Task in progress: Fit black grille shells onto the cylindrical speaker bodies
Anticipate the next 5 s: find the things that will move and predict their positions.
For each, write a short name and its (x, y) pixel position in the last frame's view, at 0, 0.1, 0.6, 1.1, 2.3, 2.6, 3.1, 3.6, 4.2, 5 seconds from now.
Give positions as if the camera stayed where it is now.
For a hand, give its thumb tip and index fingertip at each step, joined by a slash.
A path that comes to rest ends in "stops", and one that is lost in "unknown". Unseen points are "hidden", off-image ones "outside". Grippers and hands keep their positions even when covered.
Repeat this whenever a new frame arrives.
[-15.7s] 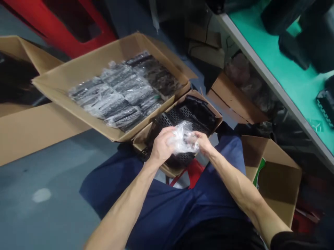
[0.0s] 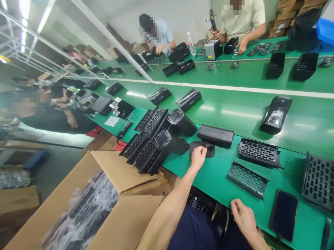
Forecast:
black perforated grille shell: (248, 180) (248, 180) (248, 180) (246, 182) (228, 188) (226, 187) (228, 189) (230, 187) (234, 187) (240, 188)
black mesh fabric sheet: (202, 149) (202, 151) (244, 182) (246, 182) (226, 189) (224, 187) (226, 190) (229, 187) (233, 187) (240, 187)
left hand: (205, 150)/(206, 153) (207, 155)/(208, 159) (240, 181)/(240, 184) (236, 168)/(236, 168) (211, 178)/(219, 161) (206, 180)/(215, 157) (209, 176)/(218, 158) (208, 174)/(218, 157) (211, 178)/(220, 158) (216, 179)/(223, 159)
right hand: (232, 202)/(231, 208) (231, 202)/(231, 209) (246, 179)/(249, 185) (260, 180)/(264, 179) (249, 202)/(257, 180) (246, 197)/(251, 179) (256, 194)/(253, 183) (260, 188)/(255, 184) (266, 187)/(260, 182) (274, 184)/(267, 180)

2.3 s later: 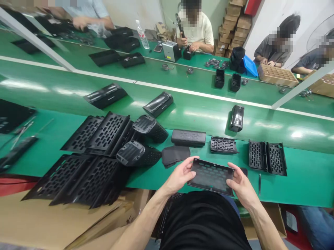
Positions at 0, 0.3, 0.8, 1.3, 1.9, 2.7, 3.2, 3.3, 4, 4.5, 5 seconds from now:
black perforated grille shell: (211, 176) (210, 176) (212, 177) (213, 175) (216, 174) (219, 173) (221, 173) (221, 173) (220, 170) (219, 169) (218, 168)
black mesh fabric sheet: (211, 177) (210, 176) (212, 177) (213, 175) (216, 174) (220, 172) (222, 172) (222, 172) (221, 169) (220, 169) (218, 167)
left hand: (198, 173)/(199, 159) (194, 177)/(196, 156) (195, 173)/(198, 157) (195, 172)/(198, 156) (198, 174)/(200, 156) (202, 173)/(203, 156) (204, 174)/(204, 156) (204, 174)/(204, 156) (205, 173)/(204, 156) (204, 166)/(203, 156) (203, 162)/(202, 156)
right hand: (226, 180)/(227, 164) (225, 177)/(224, 164) (231, 172)/(226, 166) (231, 168)/(227, 167) (234, 166)/(229, 165) (237, 163)/(233, 162) (240, 164)/(235, 161) (239, 163)/(235, 161) (238, 161)/(233, 160) (236, 160)/(231, 160) (235, 159)/(231, 160)

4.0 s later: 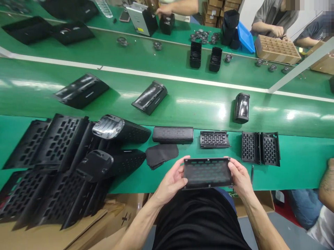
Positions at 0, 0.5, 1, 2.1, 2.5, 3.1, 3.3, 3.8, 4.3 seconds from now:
black perforated grille shell: (208, 173) (207, 171) (206, 170) (207, 175) (195, 151) (193, 131) (197, 134) (193, 142) (189, 135)
black mesh fabric sheet: (208, 174) (207, 172) (206, 170) (207, 175) (195, 151) (193, 131) (197, 134) hidden hidden
black cylindrical speaker body: (242, 108) (242, 108) (242, 108) (242, 108) (236, 106) (229, 104) (211, 120) (200, 137) (197, 135)
left hand: (189, 179)/(190, 157) (188, 171)/(190, 156) (188, 165)/(189, 156) (200, 146)/(209, 158) (191, 137)/(204, 148) (179, 128)/(199, 124) (187, 133)/(202, 123) (189, 142)/(205, 119) (190, 137)/(202, 116)
right hand: (228, 162)/(224, 159) (226, 160)/(222, 158) (225, 158)/(222, 157) (222, 150)/(218, 153) unknown

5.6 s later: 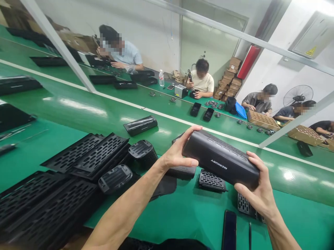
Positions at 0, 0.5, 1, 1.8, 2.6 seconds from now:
black perforated grille shell: (223, 147) (221, 170) (229, 177) (221, 182) (203, 206)
black cylindrical speaker body: (221, 160) (222, 160) (231, 163) (230, 171) (208, 204)
left hand: (198, 167)/(201, 130) (198, 158)/(200, 136) (222, 189)/(216, 142) (203, 170)/(203, 150) (192, 187)/(189, 190)
right hand: (237, 181)/(248, 158) (225, 176)/(250, 154) (224, 178)/(238, 156) (239, 182)/(244, 164) (222, 206)/(221, 200)

